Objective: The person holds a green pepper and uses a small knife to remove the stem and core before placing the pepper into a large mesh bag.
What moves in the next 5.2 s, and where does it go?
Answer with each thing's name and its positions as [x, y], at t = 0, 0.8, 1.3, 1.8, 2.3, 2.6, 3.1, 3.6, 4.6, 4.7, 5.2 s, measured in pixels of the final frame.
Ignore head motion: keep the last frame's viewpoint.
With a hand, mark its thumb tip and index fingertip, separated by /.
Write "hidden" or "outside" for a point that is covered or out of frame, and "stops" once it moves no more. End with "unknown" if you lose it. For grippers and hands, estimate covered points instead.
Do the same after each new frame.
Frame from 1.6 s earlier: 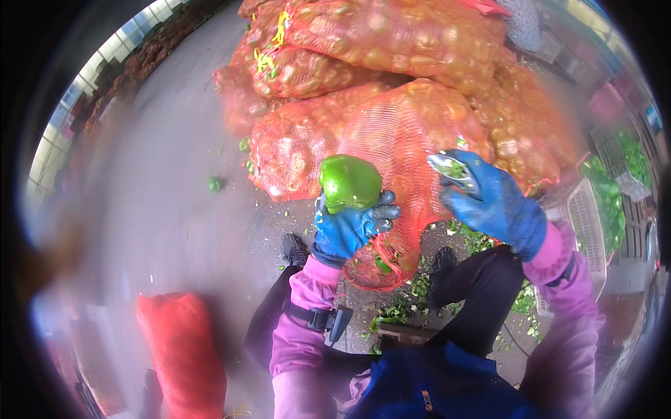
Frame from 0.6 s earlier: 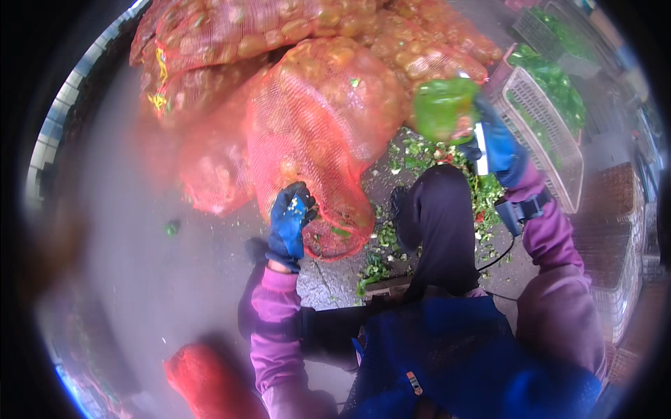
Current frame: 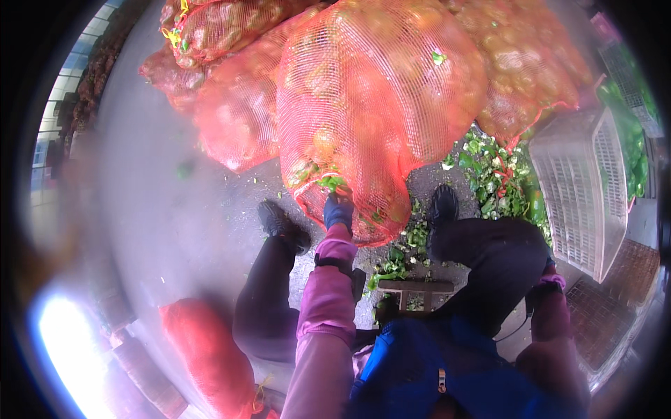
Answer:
metal coring knife: [551, 174] [533, 137] [438, 240] [422, 241] [414, 275] [411, 263] [496, 188] [446, 246] [545, 227] [535, 215] [495, 190]
green bell pepper: hidden [337, 219] [376, 229] [359, 269] [369, 259] [368, 265] [407, 283] [398, 271] hidden hidden hidden
red plastic string: hidden [366, 207] [363, 267] [382, 276] stops
left hand: [345, 200]/[335, 196] [337, 218]/[338, 212] [392, 257]/[325, 194] [388, 291]/[352, 219] [394, 280]/[354, 217] [393, 283]/[371, 223] [403, 287]/[399, 230] [362, 271]/[412, 217] [346, 196]/[329, 192] [346, 194]/[327, 190] [317, 201]/[322, 201]
right hand: [532, 233]/[526, 242] [524, 145]/[519, 135] [402, 270]/[386, 185] [410, 289]/[412, 245] [446, 282]/[448, 263] [411, 278]/[418, 256] [433, 238]/[429, 220] [428, 284]/[420, 242] [546, 185]/[524, 170] [537, 181]/[517, 171] [473, 201]/[466, 171]

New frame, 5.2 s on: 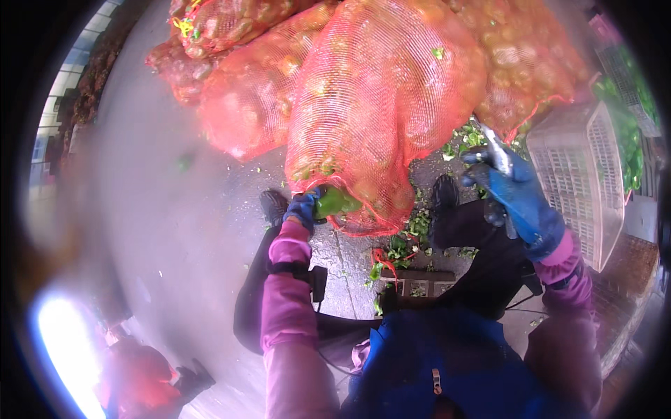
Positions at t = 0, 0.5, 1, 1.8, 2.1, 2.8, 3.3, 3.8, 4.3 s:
metal coring knife: [501, 166] [464, 222] [459, 205] [433, 262] [435, 275] [461, 255] [427, 263] [462, 217] [433, 244]
green bell pepper: [334, 202] [410, 249] [423, 261] [404, 280] [398, 274] [411, 257] [404, 270] [408, 239] [411, 255]
left hand: [324, 186]/[328, 187] [416, 305]/[387, 190] [425, 304]/[411, 208] [401, 316]/[416, 227] [399, 310]/[404, 220] [418, 287]/[399, 208] [395, 302]/[412, 217] [418, 276]/[397, 183] [418, 290]/[416, 204]
right hand: [481, 174]/[474, 149] [441, 225]/[416, 188] [450, 223]/[441, 195] [450, 266]/[451, 255] [430, 275]/[419, 276] [486, 263]/[475, 237] [448, 253]/[442, 233] [477, 212]/[483, 203] [456, 243]/[443, 219]

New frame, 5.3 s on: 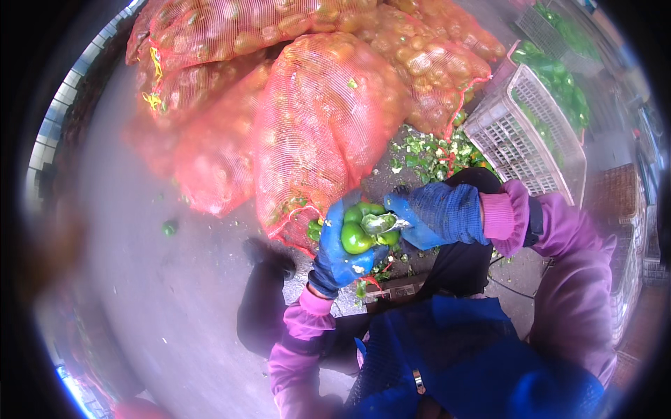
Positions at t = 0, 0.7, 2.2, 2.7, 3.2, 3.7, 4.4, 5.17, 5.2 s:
metal coring knife: [386, 223] [406, 199] hidden [488, 155] [421, 154] [360, 208] [377, 188] [368, 224] [369, 224]
green bell pepper: [367, 228] [366, 223] [566, 90] hidden hidden hidden hidden hidden hidden
green bell pepper: hidden hidden hidden [322, 231] [315, 239] [291, 215] [337, 220] [334, 234] [334, 235]
left hand: [385, 251]/[361, 197] [381, 243]/[345, 189] [466, 137]/[456, 86] [322, 240]/[311, 242] [316, 233]/[311, 239] [270, 212]/[295, 179] [358, 244]/[319, 180] [348, 252]/[334, 203] [346, 257]/[337, 203]
right hand: [407, 234]/[395, 213] [390, 224]/[381, 189] [570, 119]/[561, 105] [480, 115]/[460, 107] [407, 140]/[399, 137] [372, 223]/[359, 189] [373, 221]/[355, 179] [391, 221]/[386, 212] [393, 218]/[388, 208]

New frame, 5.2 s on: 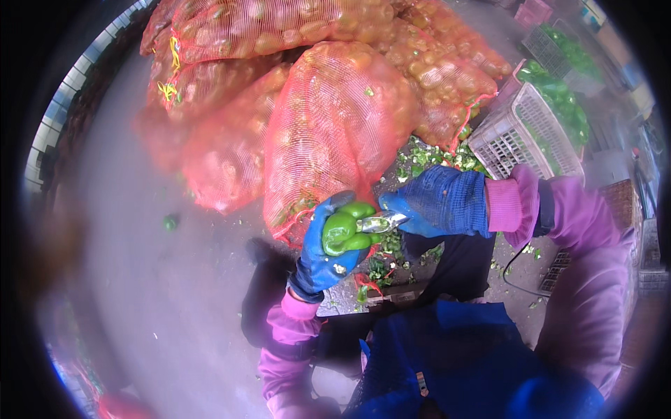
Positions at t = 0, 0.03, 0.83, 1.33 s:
metal coring knife: [382, 222] [382, 223] [405, 203] [401, 234]
green bell pepper: [350, 228] [351, 229] [351, 216] [373, 237]
left hand: [363, 247]/[351, 199] [362, 251]/[354, 200] [361, 235]/[340, 179] [377, 259]/[380, 203]
right hand: [403, 220]/[400, 211] [405, 217]/[401, 208] [416, 222]/[406, 204] [421, 221]/[411, 214]

